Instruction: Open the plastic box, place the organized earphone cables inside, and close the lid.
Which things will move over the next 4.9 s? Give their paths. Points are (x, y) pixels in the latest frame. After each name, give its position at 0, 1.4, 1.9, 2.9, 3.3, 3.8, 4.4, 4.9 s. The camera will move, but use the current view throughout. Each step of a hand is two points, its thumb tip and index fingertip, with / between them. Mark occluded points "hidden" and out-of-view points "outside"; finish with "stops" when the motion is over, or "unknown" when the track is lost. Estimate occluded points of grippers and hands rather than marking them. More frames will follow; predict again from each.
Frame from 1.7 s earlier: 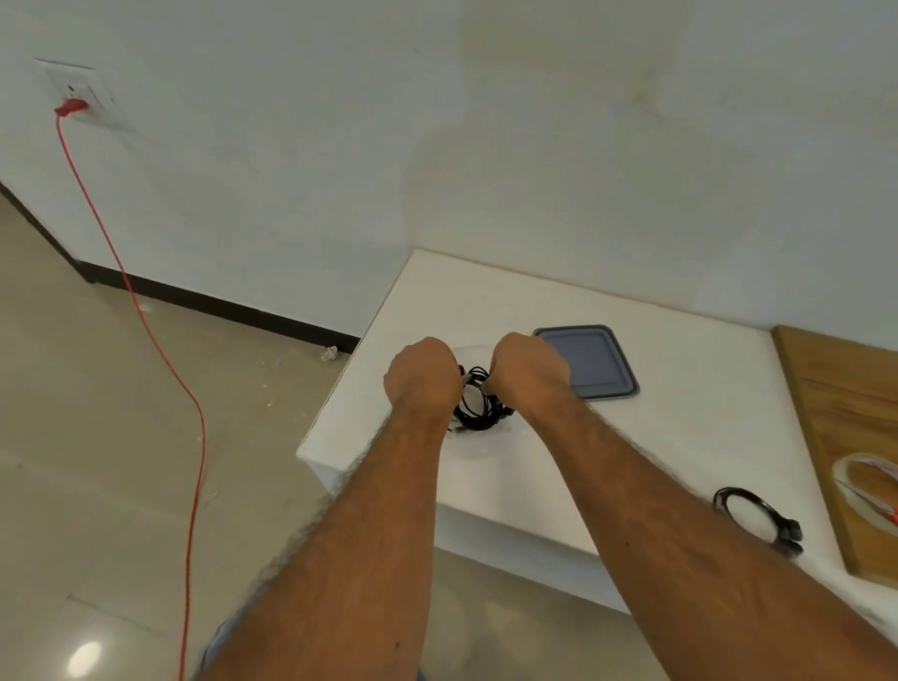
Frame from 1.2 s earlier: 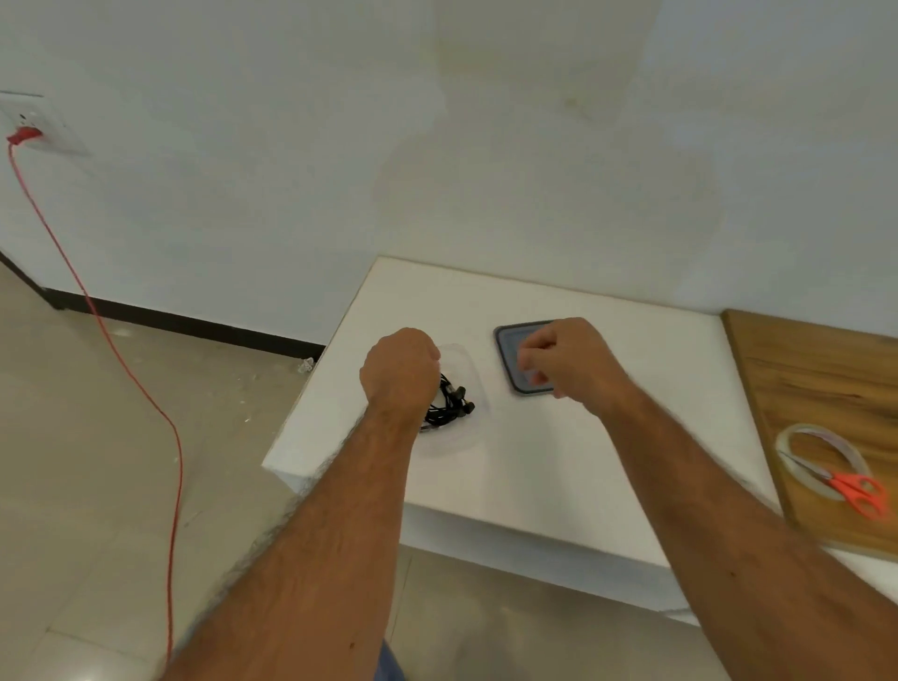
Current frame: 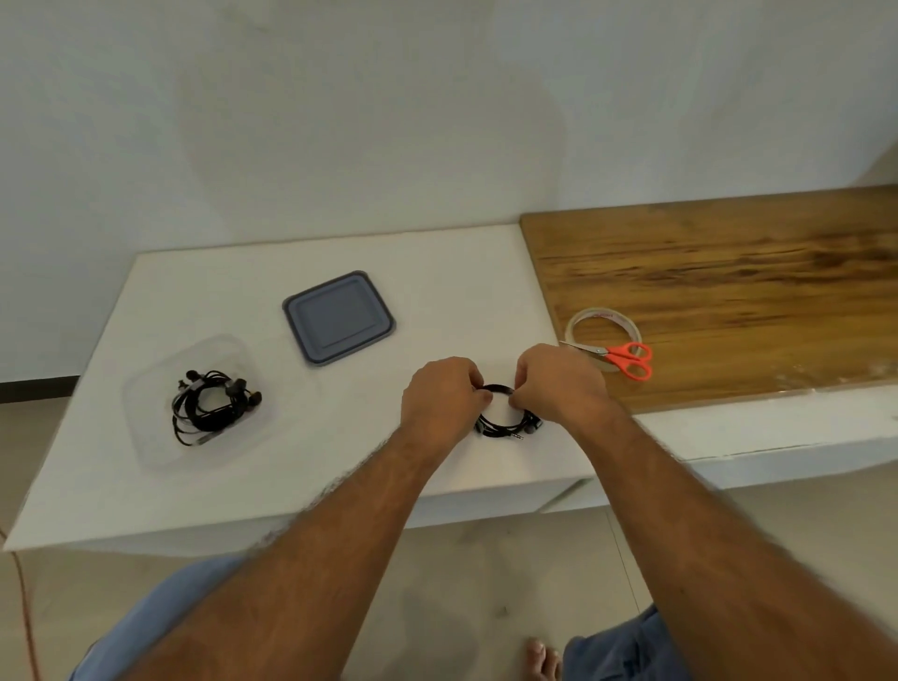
clear plastic box: (199, 403) (199, 403) (185, 415) (264, 393) (343, 381) (378, 374) (372, 397) (375, 381)
grey square lid: (338, 317) (338, 317) (338, 317) (378, 337) (434, 285) (512, 283) (371, 306) (380, 356)
coiled black earphones: (505, 411) outside outside (199, 385) (199, 385) (199, 385) (199, 385) hidden
left hand: (484, 387)/(481, 382) (144, 389)/(137, 381) (134, 401)/(111, 393) (193, 384)/(188, 371) (279, 366)/(272, 356) (311, 336)/(303, 334) (316, 330)/(311, 322) (321, 365)/(301, 336)
right hand: (518, 395)/(518, 391) (189, 378)/(204, 381) (174, 370)/(199, 378) (374, 371)/(386, 379) (437, 305)/(445, 312) (535, 293)/(549, 267) (396, 340)/(414, 310) (410, 350)/(430, 342)

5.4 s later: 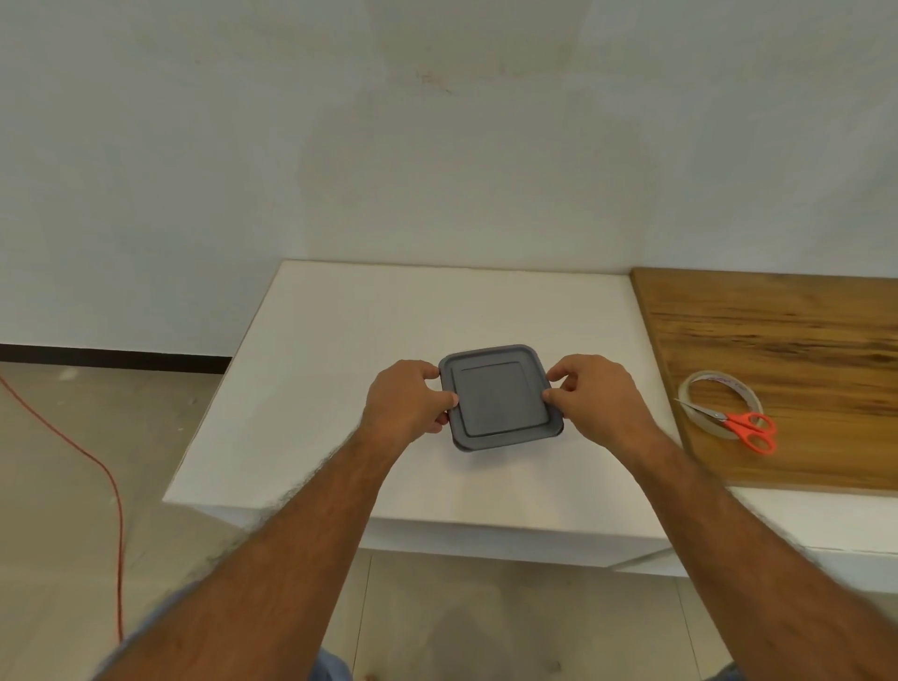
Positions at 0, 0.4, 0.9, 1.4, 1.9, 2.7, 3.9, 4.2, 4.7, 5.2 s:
clear plastic box: (502, 417) (502, 413) (503, 413) (498, 417) (496, 414) (495, 417) (493, 418) (495, 417) (541, 448) (734, 328)
grey square lid: (501, 396) (501, 392) (501, 394) (497, 400) (496, 398) (495, 400) (494, 400) (495, 399) (542, 434) (738, 309)
left hand: (453, 394)/(434, 364) (454, 389)/(433, 362) (455, 382)/(440, 387) (438, 372)/(441, 392) (449, 353)/(449, 379) (447, 354)/(448, 371) (455, 431)/(443, 451) (446, 398)/(447, 405) (484, 428)/(498, 425) (671, 306)/(669, 297)
right hand: (547, 386)/(550, 373) (549, 379)/(548, 367) (542, 367)/(549, 376) (532, 375)/(543, 396) (529, 342)/(530, 372) (530, 346)/(535, 378) (530, 423)/(545, 453) (546, 406)/(546, 400) (604, 457)/(590, 439) (809, 333)/(783, 323)

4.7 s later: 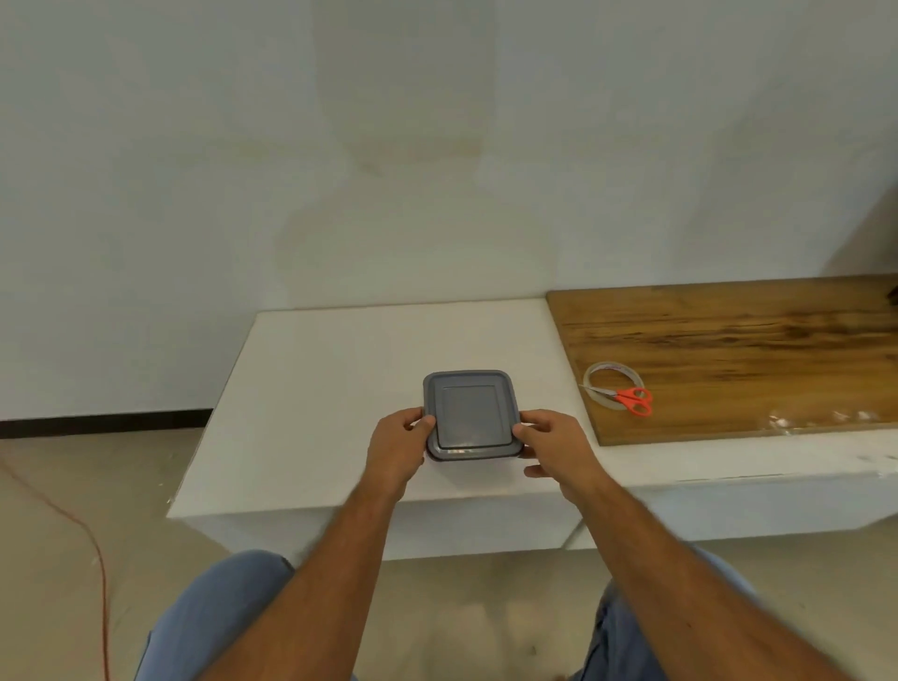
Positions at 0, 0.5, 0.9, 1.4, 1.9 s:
clear plastic box: (473, 425) (595, 323) (613, 303) (603, 311) (607, 309)
grey square lid: (471, 414) (595, 309) (614, 288) (604, 299) (608, 295)
left hand: (428, 416)/(439, 413) (551, 312)/(552, 306) (580, 288)/(583, 287) (572, 297)/(574, 298) (574, 286)/(570, 303)
right hand: (520, 427)/(510, 416) (644, 320)/(628, 315) (654, 292)/(646, 291) (642, 301)/(636, 302) (654, 288)/(663, 286)

